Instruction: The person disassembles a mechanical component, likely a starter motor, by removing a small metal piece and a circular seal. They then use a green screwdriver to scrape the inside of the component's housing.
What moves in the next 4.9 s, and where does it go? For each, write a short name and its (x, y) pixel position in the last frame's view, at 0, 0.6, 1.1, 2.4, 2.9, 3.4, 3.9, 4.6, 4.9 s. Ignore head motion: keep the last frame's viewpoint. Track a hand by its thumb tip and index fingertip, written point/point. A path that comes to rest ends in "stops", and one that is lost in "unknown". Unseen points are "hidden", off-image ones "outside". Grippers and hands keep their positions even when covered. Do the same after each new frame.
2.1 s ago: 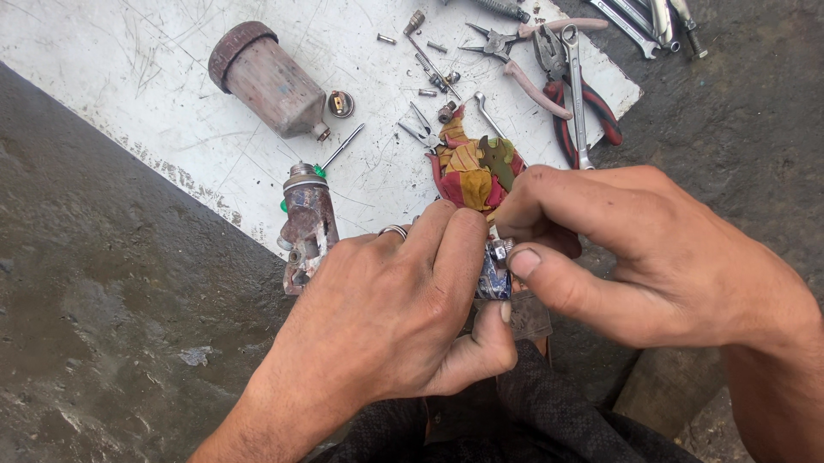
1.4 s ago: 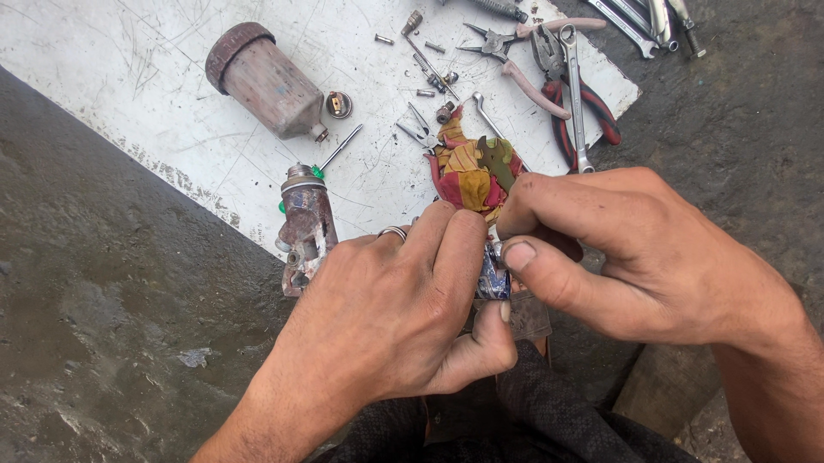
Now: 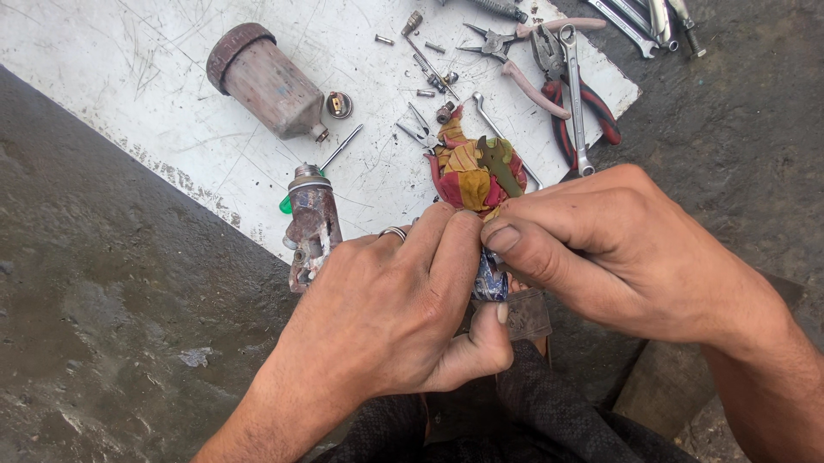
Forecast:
paint-stained metal spray gun body: (313, 235) (313, 237) (316, 239) (295, 247) (290, 221) (288, 234) (303, 231) (301, 194) (295, 190)
left hand: (494, 302)/(458, 263) (490, 303)/(457, 263) (491, 307)/(465, 256) (507, 289)/(433, 253) (491, 276)/(422, 251) (482, 266)/(412, 254) (488, 272)/(431, 244) (511, 233)/(447, 144) (492, 204)/(425, 187)
right hand: (497, 238)/(559, 266) (495, 246)/(519, 283) (504, 261)/(533, 274) (470, 265)/(502, 283) (473, 264)/(477, 266) (449, 249)/(470, 257) (472, 272)/(481, 273) (474, 219)/(491, 226) (458, 186)/(491, 225)

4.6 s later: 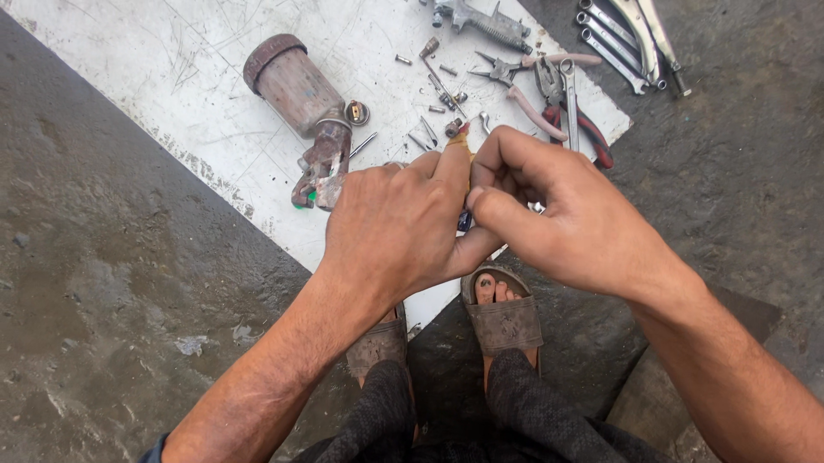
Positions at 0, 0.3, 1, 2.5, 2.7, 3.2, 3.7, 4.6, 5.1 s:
paint-stained metal spray gun body: (324, 167) (319, 164) (326, 176) (474, 184) (467, 202) (461, 214) (466, 200) (479, 205) (498, 209)
left hand: (508, 216)/(456, 135) (493, 191)/(434, 172) (489, 206)/(445, 131) (466, 263)/(475, 238) (435, 225)/(416, 183) (451, 201)/(456, 191) (452, 212)/(458, 184) (406, 192)/(432, 188) (421, 197)/(435, 182)
right hand: (476, 196)/(490, 204) (464, 166)/(491, 204) (465, 173)/(479, 228) (475, 208)/(467, 191) (476, 222)/(472, 217) (467, 238)/(464, 235) (462, 231)/(450, 205) (487, 210)/(452, 224) (528, 192)/(462, 243)

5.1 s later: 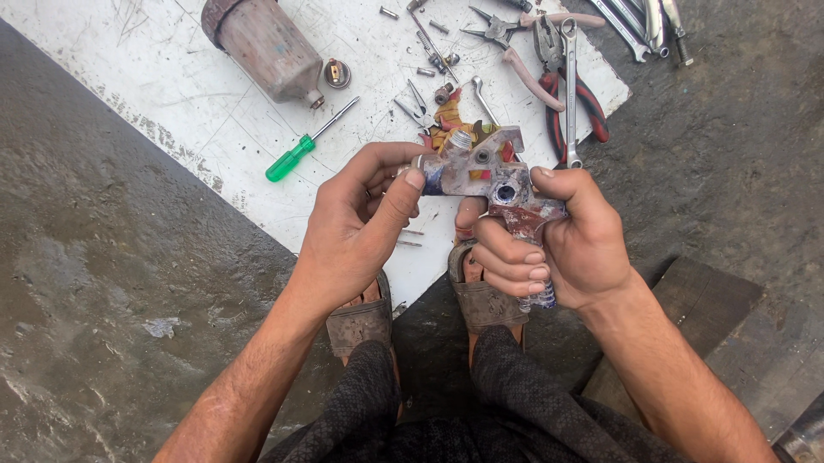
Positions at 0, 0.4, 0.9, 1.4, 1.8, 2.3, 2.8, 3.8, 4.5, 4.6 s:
paint-stained metal spray gun body: (502, 190) (501, 180) (494, 216) (455, 248) (456, 252) (399, 256) (412, 250) (391, 268) (395, 274) (399, 276)
flat brass-coloured spanner: (485, 130) (485, 130) (485, 130) (485, 130) (485, 130) (485, 130) (497, 157) (475, 177) (472, 189) (487, 204)
left hand: (417, 176)/(431, 158) (441, 198)/(423, 149) (486, 210)/(469, 164) (483, 212)/(460, 159) (476, 212)/(462, 185) (380, 166)/(413, 195) (393, 171)/(411, 190) (410, 158)/(418, 172) (425, 175)/(419, 182) (442, 193)/(435, 180)
right hand: (536, 172)/(461, 227) (530, 136)/(482, 202) (485, 197)/(445, 226) (465, 211)/(487, 329) (465, 211)/(466, 347) (442, 246)/(440, 326) (499, 197)/(509, 163) (491, 216)/(502, 214) (479, 220)/(488, 215) (468, 217)/(476, 211)

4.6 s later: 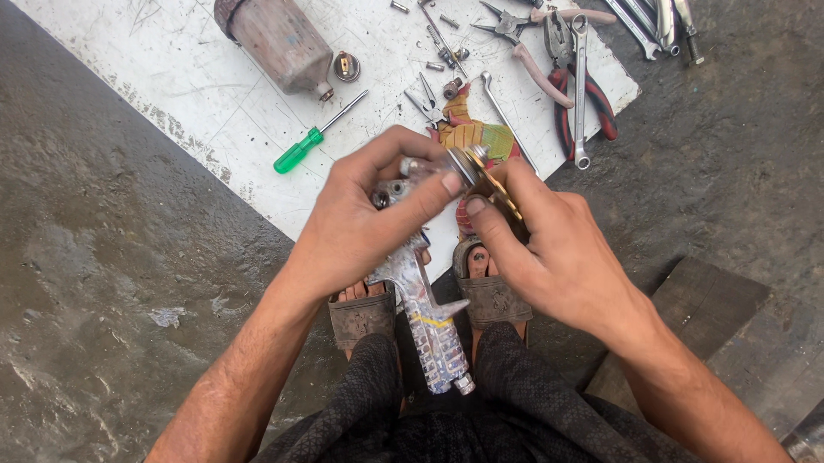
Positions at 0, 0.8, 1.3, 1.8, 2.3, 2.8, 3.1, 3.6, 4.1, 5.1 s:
paint-stained metal spray gun body: (409, 264) (424, 239) (415, 229) (388, 228) (392, 191) (420, 195) (416, 143) (406, 144) (397, 134) (406, 148)
flat brass-coloured spanner: (498, 193) (508, 225) (458, 278) (416, 198) (459, 143) (470, 161) (473, 95) (469, 105) (459, 98) (463, 102)
left hand: (454, 182)/(447, 169) (401, 140)/(445, 241) (377, 155)/(395, 198) (360, 155)/(357, 181) (393, 131)/(406, 163) (394, 167)/(452, 206) (388, 113)/(434, 183) (373, 112)/(418, 193) (364, 111)/(412, 185) (368, 118)/(427, 192)
right hand: (478, 208)/(485, 203) (468, 244)/(507, 206) (401, 278)/(476, 252) (383, 202)/(427, 193) (436, 126)/(434, 130) (428, 143)/(477, 152) (432, 69)/(475, 101) (413, 96)/(479, 108) (408, 89)/(470, 109) (409, 107)/(461, 101)

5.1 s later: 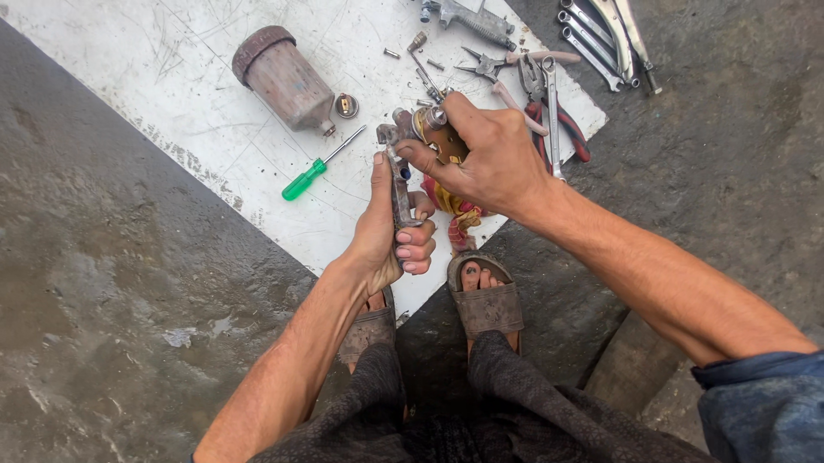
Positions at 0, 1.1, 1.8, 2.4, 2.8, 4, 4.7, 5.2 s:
paint-stained metal spray gun body: (402, 177) (417, 191) (420, 193) (400, 193) (389, 187) (382, 208) (383, 205) (383, 215)
flat brass-coloured spanner: (445, 143) (506, 188) (507, 185) (486, 177) (473, 163) (465, 187) (468, 181) (473, 200)
left hand: (369, 154)/(421, 214) (457, 204)/(422, 256) (447, 202)/(439, 251) (438, 207)/(413, 254) (433, 201)/(402, 251) (408, 211)/(408, 268) (412, 201)/(409, 262) (383, 204)/(377, 240)
right hand: (403, 145)/(446, 138) (479, 166)/(476, 178) (486, 139)/(487, 183) (457, 157)/(463, 175) (444, 166)/(464, 165) (437, 151)/(447, 223) (424, 157)/(454, 212) (443, 186)/(474, 239)

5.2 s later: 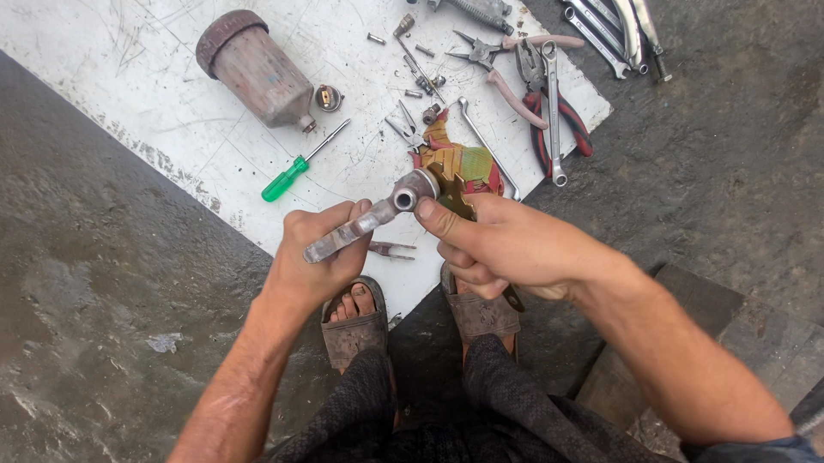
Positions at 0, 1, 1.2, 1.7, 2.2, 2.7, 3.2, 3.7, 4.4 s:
paint-stained metal spray gun body: (364, 224) (363, 209) (375, 219) (374, 216) (416, 265) (347, 203) (346, 204) (353, 172) (457, 253)
flat brass-coloured spanner: (461, 212) (465, 189) (479, 202) (493, 215) (528, 204) (445, 179) (460, 206) (488, 189) (525, 181)
left hand: (364, 212)/(359, 251) (412, 215)/(390, 274) (402, 215)/(391, 271) (363, 217)/(341, 239) (439, 288)/(426, 312) (390, 217)/(374, 280) (391, 210)/(380, 279) (391, 187)/(375, 261) (456, 281)/(426, 271)
right hand: (428, 197)/(462, 255) (436, 212)/(445, 203) (459, 200)/(457, 221) (489, 240)/(483, 195) (583, 73)/(521, 145) (463, 171)/(439, 225) (479, 252)/(452, 293) (512, 257)/(511, 222) (464, 105)/(520, 159)

